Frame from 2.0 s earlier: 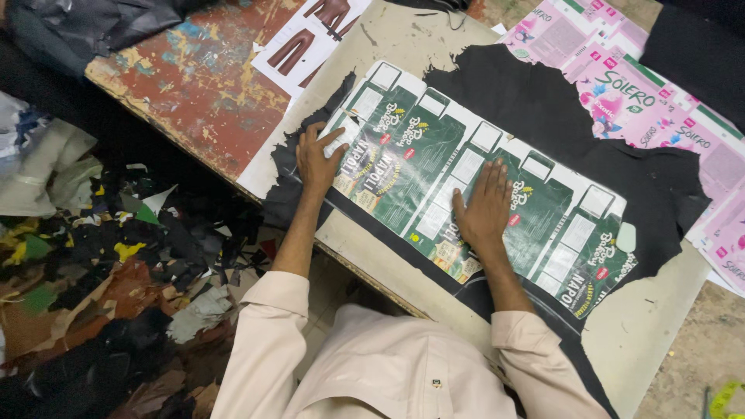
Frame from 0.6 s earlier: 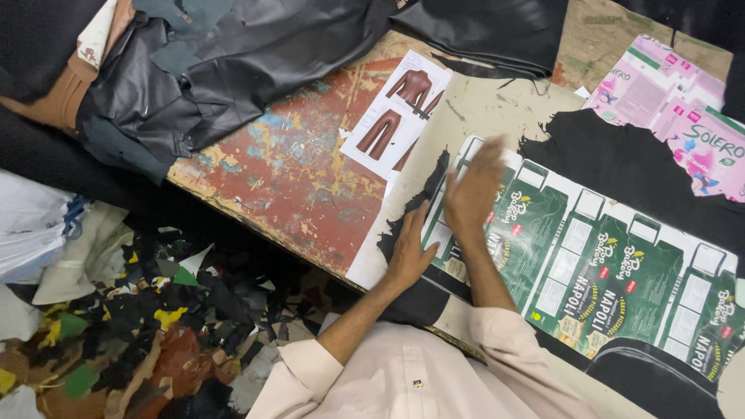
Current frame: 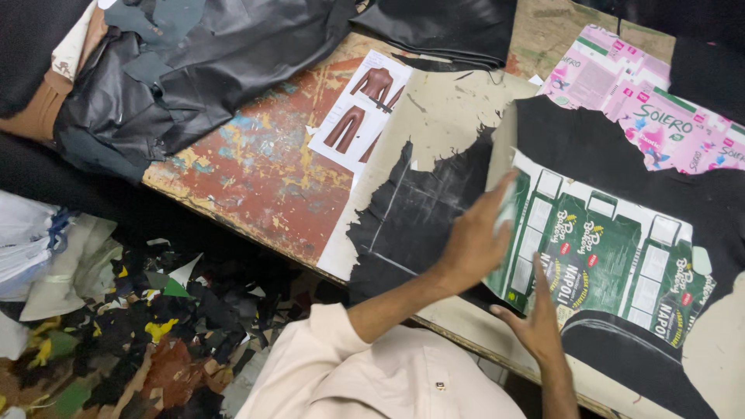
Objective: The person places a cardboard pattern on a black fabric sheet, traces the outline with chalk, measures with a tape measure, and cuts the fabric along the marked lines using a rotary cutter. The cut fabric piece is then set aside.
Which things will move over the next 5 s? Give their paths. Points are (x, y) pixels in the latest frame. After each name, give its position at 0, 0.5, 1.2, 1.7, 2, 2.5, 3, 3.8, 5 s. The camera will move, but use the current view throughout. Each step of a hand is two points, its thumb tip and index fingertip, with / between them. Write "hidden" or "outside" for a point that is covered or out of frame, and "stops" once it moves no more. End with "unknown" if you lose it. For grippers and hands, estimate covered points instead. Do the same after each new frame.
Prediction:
green printed cardboard pattern: (576, 239) (730, 258) outside (682, 158) (388, 67) (334, 136) (347, 147) stops
pale tailor's chalk: (701, 261) hidden hidden outside outside (688, 340) (702, 290) (673, 306) (702, 266)
left hand: (506, 225)/(508, 172) outside outside (499, 41)/(477, 30) (316, 134)/(285, 137) (260, 208)/(207, 220) (591, 352)/(603, 332) (593, 363)/(598, 338) (606, 381)/(610, 349)
right hand: (491, 310)/(539, 257) (676, 307)/(697, 292) (685, 271)/(697, 262) outside outside (677, 340)/(687, 328) (694, 291)/(711, 276) (661, 302)/(671, 288) (690, 264)/(704, 247)

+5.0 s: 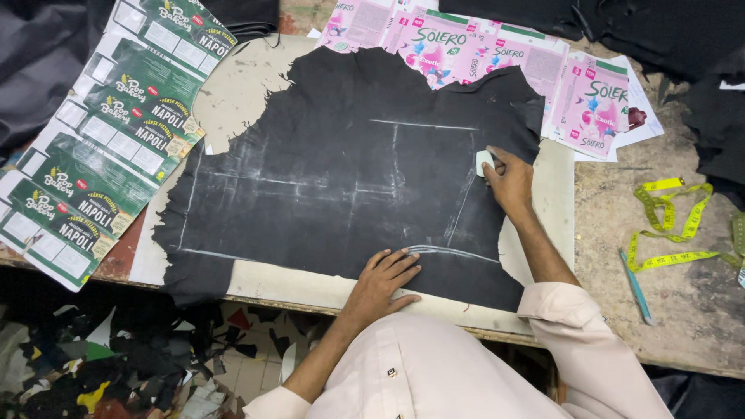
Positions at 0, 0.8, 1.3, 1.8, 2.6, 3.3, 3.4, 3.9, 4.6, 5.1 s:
pale tailor's chalk: (484, 163) (475, 118) (452, 122) (401, 116) (406, 185) (384, 190) (382, 190) (333, 186) (242, 175) (192, 171)
left hand: (420, 299)/(419, 267) (420, 297)/(418, 269) (420, 297)/(418, 268) (419, 297)/(418, 268) (418, 297)/(416, 269) (429, 286)/(413, 237) (428, 287)/(413, 237) (428, 287)/(414, 236) (394, 288)/(395, 249) (303, 301)/(295, 267)
right hand: (484, 165)/(491, 146) (482, 121)/(479, 108) (460, 125)/(458, 114) (406, 118)/(402, 106) (407, 186)/(405, 173) (394, 195)/(383, 180) (393, 195)/(382, 181) (343, 189)/(332, 177) (248, 180)/(242, 169) (200, 174)/(191, 164)

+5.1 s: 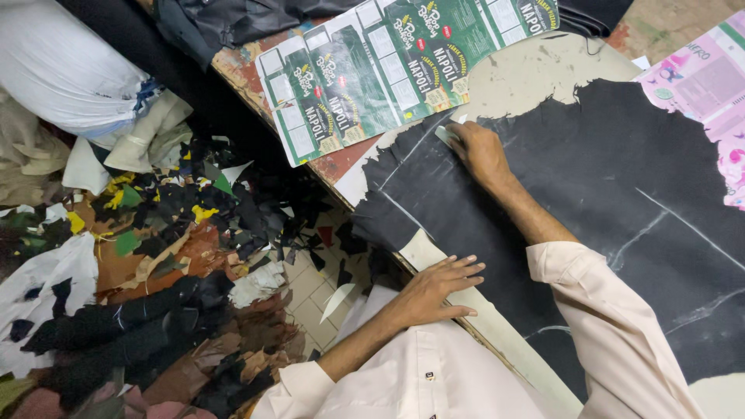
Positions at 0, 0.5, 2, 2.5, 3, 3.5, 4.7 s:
pale tailor's chalk: (445, 135) (488, 133) outside outside stops
left hand: (474, 319)/(480, 282) (399, 236)/(394, 215) (424, 237)/(421, 219) outside outside outside outside
right hand: (449, 142)/(449, 128) (496, 139)/(497, 131) outside outside outside outside outside

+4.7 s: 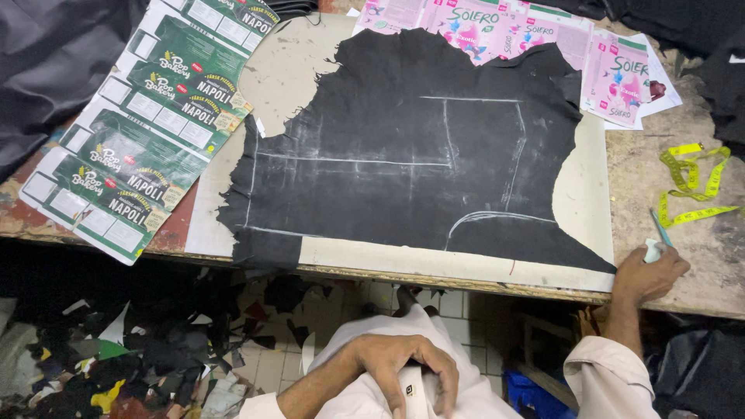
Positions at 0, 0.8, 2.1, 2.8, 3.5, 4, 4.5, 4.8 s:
yellow tape measure: (694, 180) (694, 180) (694, 180) (694, 180) (689, 188) (598, 219) (564, 257) (507, 300)
left hand: outside/(433, 405) (394, 415)/(459, 387) (450, 356)/(472, 323) (497, 287)/(499, 275) (526, 239)/(528, 226) (542, 236)/(553, 199) (387, 173)/(386, 174) (426, 111)/(426, 112)
right hand: (643, 251)/(661, 245) (641, 243)/(672, 246) (674, 244)/(690, 242) (671, 175)/(678, 156) (735, 175)/outside (532, 239)/(529, 232) (539, 267)/(541, 262) (479, 296)/(485, 290)

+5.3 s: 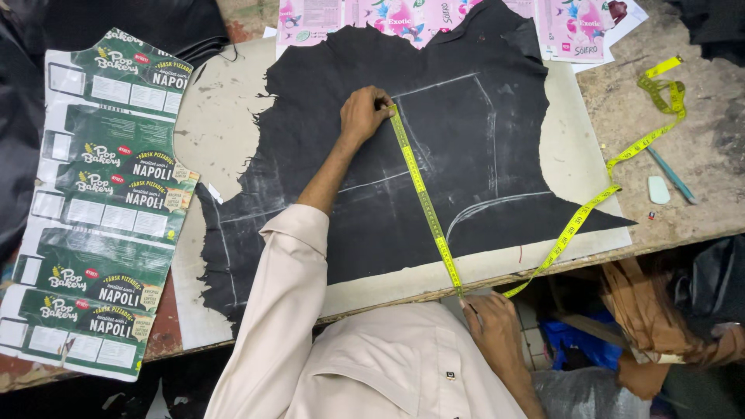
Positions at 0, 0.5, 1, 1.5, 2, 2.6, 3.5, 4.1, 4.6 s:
left hand: (394, 109)/(390, 102) (393, 105)/(397, 105) (394, 117)/(397, 113) (397, 126)/(395, 108) (398, 125)/(395, 101) (392, 113)/(387, 94) stops
right hand: (465, 307)/(466, 301) (465, 313)/(456, 290) (456, 312)/(449, 292) (455, 310)/(452, 292) (456, 307)/(453, 294) (457, 302)/(451, 290) (456, 303)/(453, 294) (452, 301)/(450, 290) (455, 302)/(450, 282)

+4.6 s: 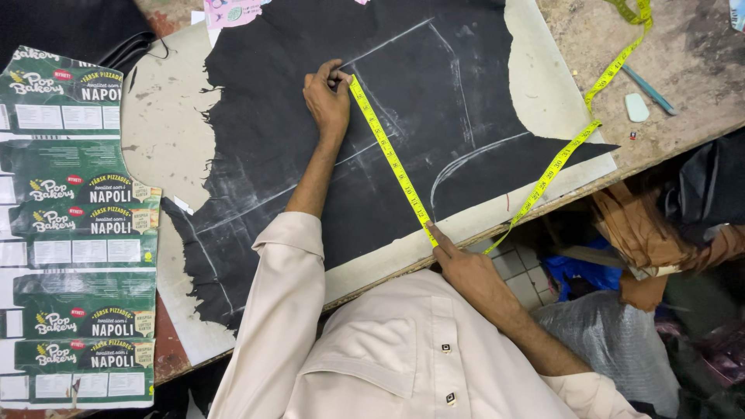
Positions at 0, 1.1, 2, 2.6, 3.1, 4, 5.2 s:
yellow tape measure: (501, 239) outside outside stops
teal cutter knife: (648, 88) (648, 88) (663, 54) (464, 180) (461, 174) (433, 187) (451, 245)
left hand: (349, 78)/(340, 59) (373, 97)/(351, 69) (465, 113)/(499, 110) (506, 145)/(518, 140) (511, 148)/(529, 139) (523, 146)/(525, 136) (523, 145)/(533, 129)
right hand: (451, 263)/(442, 245) outside (664, 64)/(674, 54) (465, 169)/(485, 156) (465, 159)/(486, 150) (440, 169)/(461, 161) (454, 257)/(448, 235)

